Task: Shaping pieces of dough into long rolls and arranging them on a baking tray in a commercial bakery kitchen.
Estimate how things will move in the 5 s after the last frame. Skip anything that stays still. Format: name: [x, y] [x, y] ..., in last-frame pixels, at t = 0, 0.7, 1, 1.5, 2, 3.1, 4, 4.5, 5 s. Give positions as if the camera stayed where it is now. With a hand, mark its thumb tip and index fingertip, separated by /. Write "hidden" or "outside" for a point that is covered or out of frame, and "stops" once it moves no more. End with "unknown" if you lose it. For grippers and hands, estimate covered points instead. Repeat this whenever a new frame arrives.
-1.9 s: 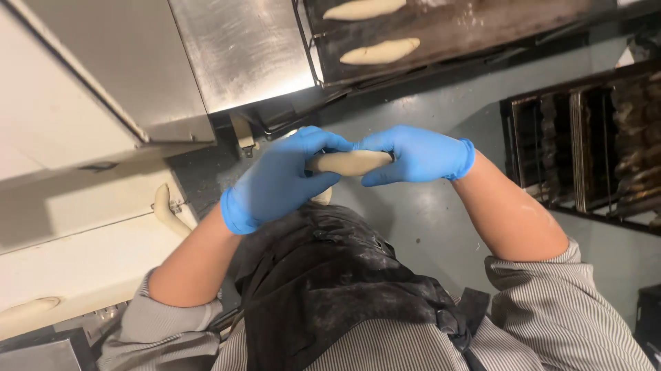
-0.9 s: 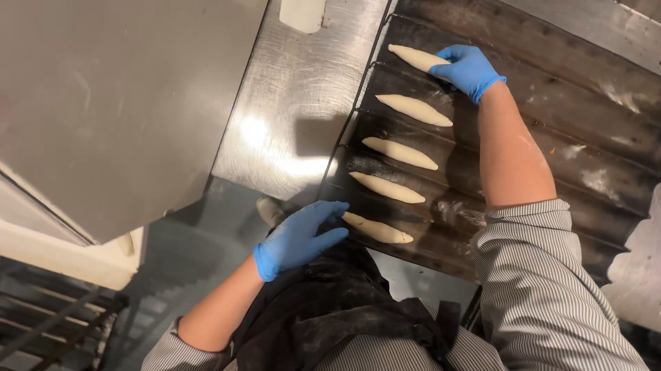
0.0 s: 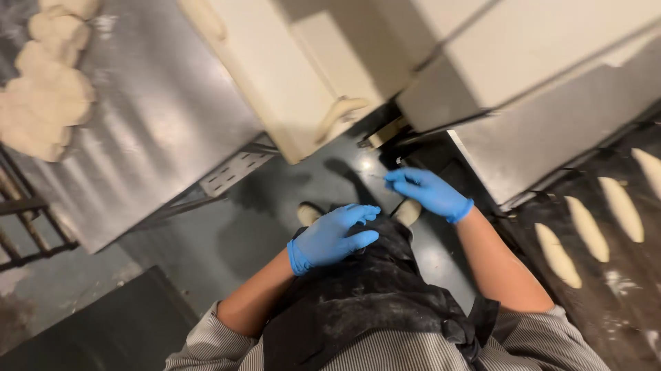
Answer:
tapered dough roll: [205, 16] [205, 16] [205, 16] [205, 16] [194, 173] [134, 111] [603, 239] outside outside
left hand: [375, 236]/[376, 209] [252, 174]/[253, 159] [205, 180]/[207, 167] [150, 109]/[145, 107] [219, 192]/[200, 170] [167, 124]/[137, 99] [460, 243]/[453, 241] [552, 229]/[546, 222] [513, 210]/[507, 202]
right hand: [395, 187]/[387, 181] [232, 29]/[240, 32] [180, 9]/[184, 7] [169, 96]/[170, 92] [208, 191]/[206, 156] [169, 78]/[182, 63] [486, 248]/[474, 225] outside outside

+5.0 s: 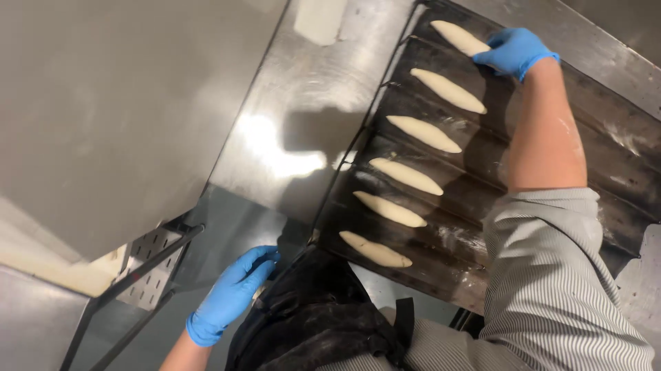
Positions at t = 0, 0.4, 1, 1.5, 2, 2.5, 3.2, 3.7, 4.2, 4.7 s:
tapered dough roll: hidden hidden outside outside outside outside outside outside outside [433, 318]
left hand: [269, 265]/[276, 249] [146, 360]/[165, 330] outside outside outside [40, 365]/[10, 350] outside outside [16, 333]/[50, 328] [408, 298]/[415, 288]
right hand: [479, 61]/[489, 50] [278, 266]/[269, 258] outside outside outside outside outside/[19, 351] outside [148, 343]/[152, 314] [427, 316]/[434, 303]

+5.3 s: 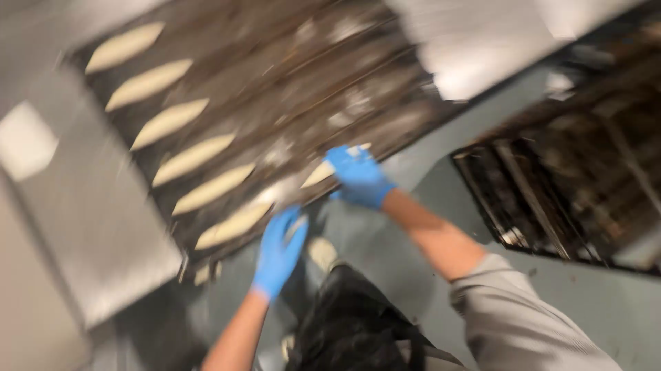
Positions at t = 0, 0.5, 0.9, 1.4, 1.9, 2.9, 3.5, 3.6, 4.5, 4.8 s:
tapered dough roll: [333, 166] [321, 206] hidden hidden hidden hidden hidden hidden hidden hidden
left hand: [303, 228]/[295, 212] outside outside outside outside outside outside outside outside outside
right hand: [335, 194]/[328, 155] outside/[209, 367] outside outside outside outside outside outside outside unknown

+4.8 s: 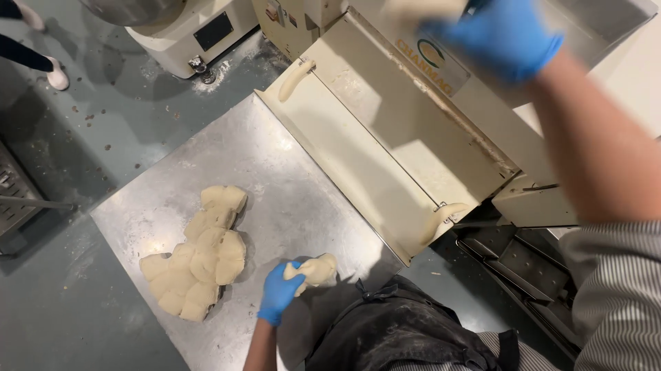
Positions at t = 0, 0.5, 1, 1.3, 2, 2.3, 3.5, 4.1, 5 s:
dough piece: [313, 271] [323, 268] [302, 256] [284, 254] [332, 259] [323, 264] [292, 247] [337, 262] hidden
dough piece: hidden hidden [368, 225] [440, 95] hidden hidden hidden hidden hidden
left hand: [301, 274]/[300, 267] [329, 280]/[323, 264] [295, 247]/[299, 240] [288, 248]/[277, 247] [325, 245]/[320, 240] [320, 244]/[312, 251] [294, 249]/[289, 243] [324, 276]/[318, 251] [292, 236]/[284, 244]
right hand: [422, 31]/[425, 3] [373, 217]/[359, 197] [373, 238]/[361, 225] [456, 74]/[429, 81] [339, 259]/[316, 222] [348, 252]/[341, 238] [500, 46]/[512, 43] [335, 280]/[325, 251] [335, 79]/[327, 57]

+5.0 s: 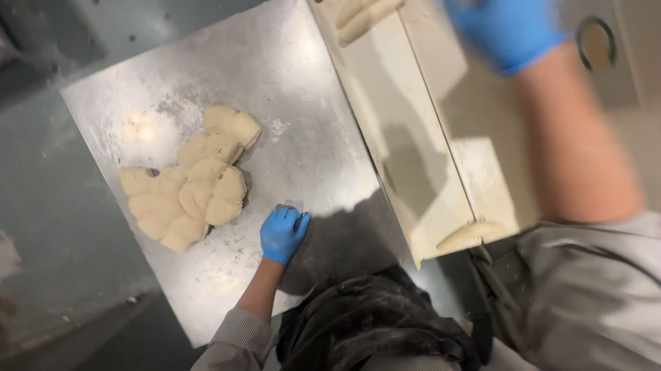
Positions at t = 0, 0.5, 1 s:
tapered dough roll: [369, 20] [397, 20] [301, 166]
right hand: [437, 41]/[441, 1] [372, 44]/[370, 42] [325, 152]/[321, 144]

